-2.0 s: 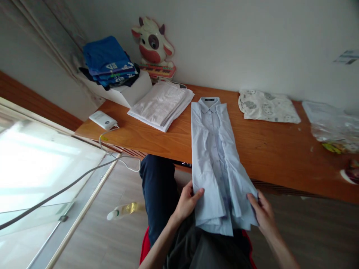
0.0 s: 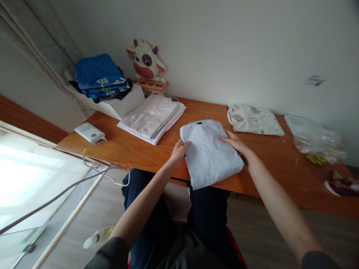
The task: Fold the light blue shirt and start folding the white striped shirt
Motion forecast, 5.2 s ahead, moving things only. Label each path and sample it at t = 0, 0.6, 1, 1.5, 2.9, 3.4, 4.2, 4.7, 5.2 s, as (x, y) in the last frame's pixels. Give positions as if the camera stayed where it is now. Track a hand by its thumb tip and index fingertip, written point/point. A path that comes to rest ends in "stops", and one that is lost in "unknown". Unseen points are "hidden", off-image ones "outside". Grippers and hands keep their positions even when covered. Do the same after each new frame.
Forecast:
light blue shirt: (210, 152) (208, 152) (211, 157) (213, 160) (214, 163) (216, 163) (215, 164) (218, 166) (219, 167)
left hand: (193, 141)/(192, 140) (185, 160)/(178, 153) (200, 187)/(193, 179) (206, 192)/(198, 179) (204, 190)/(199, 186) (202, 188)/(200, 187) (203, 191)/(199, 187) (205, 190)/(200, 186) (204, 189)/(201, 192)
right hand: (221, 137)/(221, 135) (228, 151)/(232, 141) (233, 166)/(232, 164) (238, 171)/(238, 171) (240, 177)/(243, 182) (243, 182)/(242, 183) (240, 180)/(248, 188) (240, 178)/(237, 170) (236, 176)/(237, 160)

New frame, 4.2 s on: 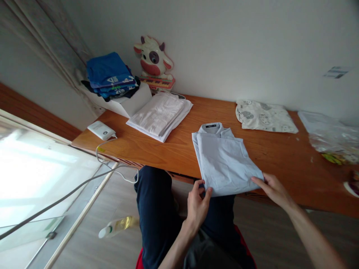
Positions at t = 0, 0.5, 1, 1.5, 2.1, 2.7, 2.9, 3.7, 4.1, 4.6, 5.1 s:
light blue shirt: (224, 161) (227, 164) (228, 164) (229, 164) (227, 163) (223, 158) (223, 159) (223, 157) (224, 155) (224, 153) (222, 154)
left hand: (213, 188)/(208, 185) (214, 187)/(208, 183) (214, 186)/(210, 189) (215, 168)/(207, 160) (208, 147)/(203, 142) (248, 183)/(250, 175) (267, 198)/(266, 181) (255, 195)/(262, 179) (243, 180)/(239, 165) (238, 171)/(229, 153) (237, 189)/(233, 171)
right hand: (251, 178)/(259, 187) (251, 176)/(247, 168) (246, 174)/(247, 158) (247, 165)/(245, 155) (237, 149)/(236, 145) (236, 144)/(236, 144) (233, 140)/(233, 139) (233, 136)/(232, 137) (234, 137)/(236, 130) (215, 141)/(211, 132) (203, 145)/(204, 133)

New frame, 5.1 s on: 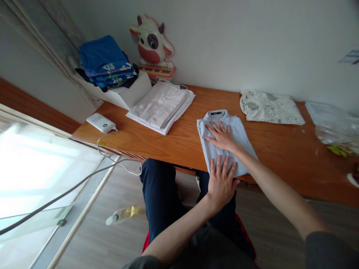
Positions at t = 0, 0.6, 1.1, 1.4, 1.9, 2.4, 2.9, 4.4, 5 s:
left hand: (241, 181)/(238, 163) (230, 184)/(233, 164) (210, 174)/(212, 185) (208, 172)/(208, 186) (201, 172)/(202, 187) (206, 171)/(208, 188) (208, 169)/(209, 186) (237, 175)/(238, 184) (239, 175)/(243, 185)
right hand: (206, 138)/(207, 125) (200, 133)/(202, 121) (200, 135)/(201, 122) (199, 142)/(200, 129) (195, 130)/(195, 120) (194, 130)/(195, 119) (192, 130)/(195, 120) (219, 154)/(218, 140) (220, 130)/(225, 120)

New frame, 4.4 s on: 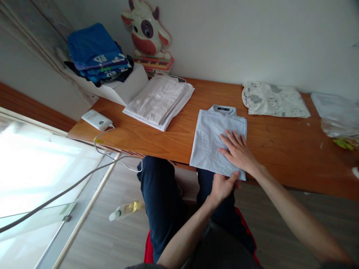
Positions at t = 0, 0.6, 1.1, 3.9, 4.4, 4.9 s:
light blue shirt: (219, 142) (220, 141) (220, 141) (287, 86) (275, 98) (275, 98)
left hand: (239, 172)/(240, 180) (240, 171)/(244, 181) (198, 161)/(204, 175) (281, 102)/(266, 96) (204, 126)/(209, 121) (157, 121)/(158, 118)
right hand: (220, 150)/(219, 135) (221, 125)/(225, 114) (225, 146)/(229, 131) unknown

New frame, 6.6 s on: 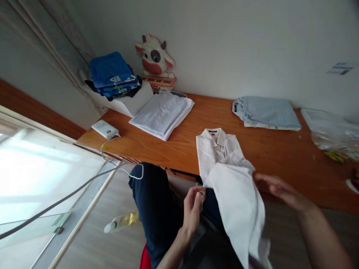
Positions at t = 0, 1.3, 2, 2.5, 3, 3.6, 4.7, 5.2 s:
white striped shirt: (230, 183) (223, 174) (219, 177) (220, 177) (219, 181) (211, 176) (227, 166) (229, 169)
left hand: (199, 192)/(203, 190) (228, 179)/(225, 168) (183, 176)/(185, 174) (195, 191)/(195, 190) (174, 134)/(171, 132) (174, 138)/(181, 127) (222, 208)/(225, 202) (203, 196)/(196, 186)
right hand: (266, 188)/(253, 179) (229, 162)/(229, 156) (225, 232)/(219, 223) (226, 179)/(228, 174) (229, 178)/(229, 177) (238, 178)/(236, 174) (260, 158)/(256, 157) unknown

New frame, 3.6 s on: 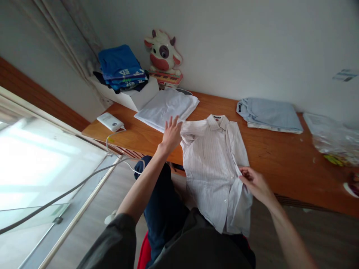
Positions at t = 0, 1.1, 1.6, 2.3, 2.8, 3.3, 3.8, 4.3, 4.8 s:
white striped shirt: (216, 172) (231, 165) (233, 167) (229, 166) (235, 167) (237, 164) (234, 162) (237, 165) (239, 164)
left hand: (180, 133)/(187, 124) (224, 204)/(227, 198) (205, 192)/(198, 182) (205, 192)/(205, 192) (211, 204)/(209, 194) (202, 206)/(200, 203) (216, 192)/(218, 185) (202, 160)/(211, 151) (203, 162)/(213, 154)
right hand: (240, 176)/(239, 172) (263, 157)/(259, 157) unknown

